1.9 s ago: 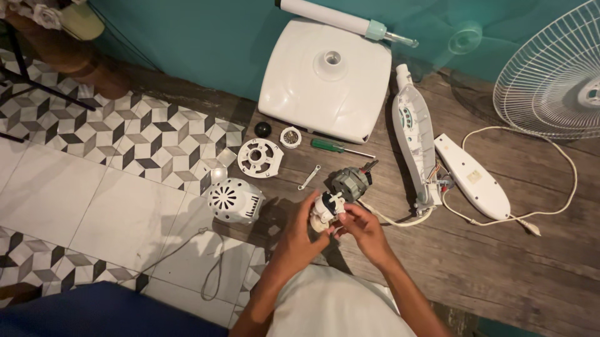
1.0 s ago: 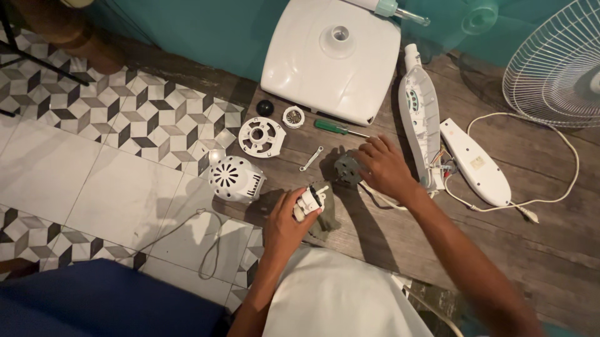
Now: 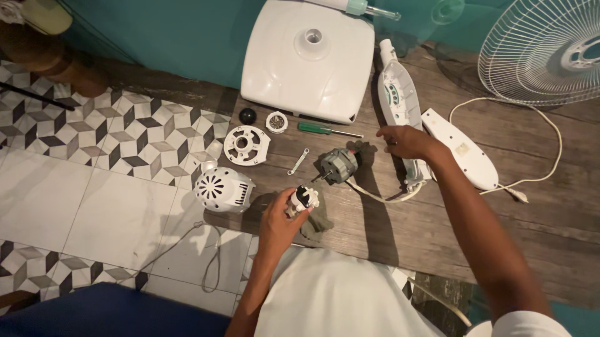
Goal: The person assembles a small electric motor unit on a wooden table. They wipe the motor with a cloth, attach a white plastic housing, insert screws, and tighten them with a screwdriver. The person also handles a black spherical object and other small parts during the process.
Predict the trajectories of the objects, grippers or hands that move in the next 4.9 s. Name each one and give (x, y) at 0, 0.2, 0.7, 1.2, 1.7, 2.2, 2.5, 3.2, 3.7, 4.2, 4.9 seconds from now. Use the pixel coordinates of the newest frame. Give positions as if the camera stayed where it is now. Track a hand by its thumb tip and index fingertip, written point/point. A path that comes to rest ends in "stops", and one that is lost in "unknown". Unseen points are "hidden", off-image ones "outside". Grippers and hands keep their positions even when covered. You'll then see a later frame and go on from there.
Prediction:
white plastic gearbox housing: (302, 200) (304, 199) (304, 198) (299, 197) (305, 193) (309, 190) (296, 190) (295, 191) (307, 174) (346, 164) (372, 168)
grey metal fan motor: (337, 166) (337, 166) (337, 166) (337, 166) (337, 166) (337, 166) (335, 168) (333, 168) (345, 171) (360, 176) (366, 182)
left hand: (310, 210)/(296, 189) (312, 209)/(298, 188) (312, 208)/(296, 187) (306, 201)/(291, 198) (301, 190)/(298, 200) (313, 209)/(304, 177) (304, 206)/(289, 182) (305, 205)/(298, 190) (316, 193)/(307, 170) (343, 181)/(341, 152) (367, 179)/(376, 153)
right hand: (390, 149)/(380, 134) (390, 155)/(383, 141) (378, 141)/(378, 136) (326, 160)/(311, 153) (311, 212)/(295, 178) (323, 199)/(299, 176) (344, 186)/(321, 145) (349, 183)/(325, 153) (348, 195)/(348, 151) (349, 196)/(358, 155) (353, 197)/(362, 161)

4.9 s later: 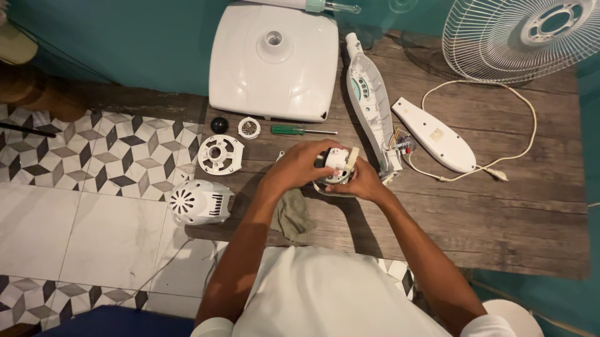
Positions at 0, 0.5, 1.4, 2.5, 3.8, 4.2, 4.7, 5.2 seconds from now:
white plastic gearbox housing: (338, 161) (339, 163) (339, 166) (340, 171) (336, 170) (336, 171) stops
left hand: (334, 172)/(340, 146) (335, 178)/(337, 149) (335, 181)/(336, 151) (334, 187)/(338, 158) (336, 191)/(327, 151) (335, 193)/(326, 152) stops

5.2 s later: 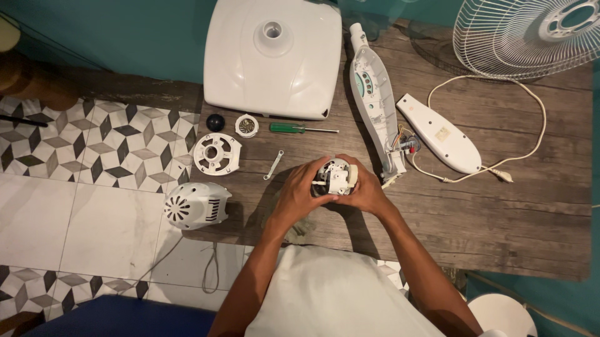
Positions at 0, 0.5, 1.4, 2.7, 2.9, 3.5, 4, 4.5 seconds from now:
white plastic gearbox housing: (339, 179) (340, 179) (339, 178) (348, 174) stops
grey metal fan motor: (333, 179) (333, 179) (328, 175) (337, 170) stops
left hand: (336, 201)/(326, 157) (335, 201)/(325, 157) (251, 150)/(248, 147) (245, 125)/(245, 127) (245, 128)/(245, 126) (250, 126)/(248, 128) (235, 125)/(233, 126) (238, 126)/(241, 125)

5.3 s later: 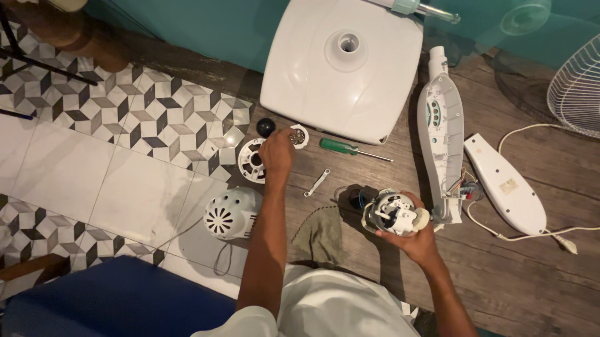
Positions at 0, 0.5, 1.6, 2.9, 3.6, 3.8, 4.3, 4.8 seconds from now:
white plastic gearbox housing: (406, 220) (405, 220) (400, 224) (392, 227) (393, 226) (393, 228) (400, 229) (402, 228)
small metal screw: hidden hidden hidden (378, 210) (378, 256) (382, 253) (383, 249) (383, 245)
left hand: (286, 138)/(292, 132) (292, 135)/(291, 130) (348, 173)/(348, 166) (375, 211)/(377, 205) (372, 258)/(374, 250) (377, 256)/(377, 248) (400, 235)/(402, 234) (404, 236)/(407, 234)

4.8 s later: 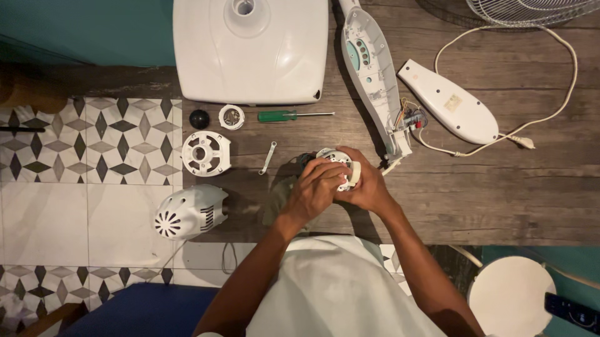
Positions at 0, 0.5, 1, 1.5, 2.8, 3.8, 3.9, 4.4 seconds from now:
white plastic gearbox housing: (348, 175) (339, 176) (338, 175) (336, 176) (335, 176) (337, 172) stops
left hand: (343, 181)/(339, 179) (325, 201)/(324, 192) (333, 202)/(334, 196) (334, 197)/(334, 190) (336, 195)/(333, 192) (282, 110)/(283, 103) (280, 110)/(280, 102) (286, 113)/(276, 99)

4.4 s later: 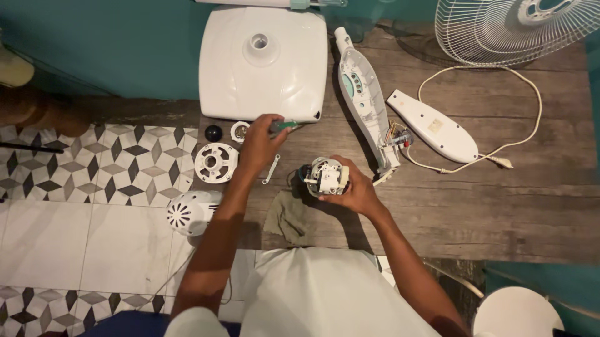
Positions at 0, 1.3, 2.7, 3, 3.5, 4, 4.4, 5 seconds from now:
green-handled screwdriver: (289, 125) (322, 185) (320, 185) (327, 186) (342, 169) (347, 180) stops
left hand: (287, 130)/(279, 119) (333, 197)/(324, 173) (337, 194)/(319, 171) (335, 196)/(330, 170) (348, 180)/(353, 155) (359, 188)/(365, 167) (354, 183)/(361, 168) (357, 185)/(367, 165)
right hand: (322, 199)/(333, 158) (321, 196)/(330, 157) (320, 196)/(330, 157) (324, 192)/(332, 156) (325, 187)/(334, 162) stops

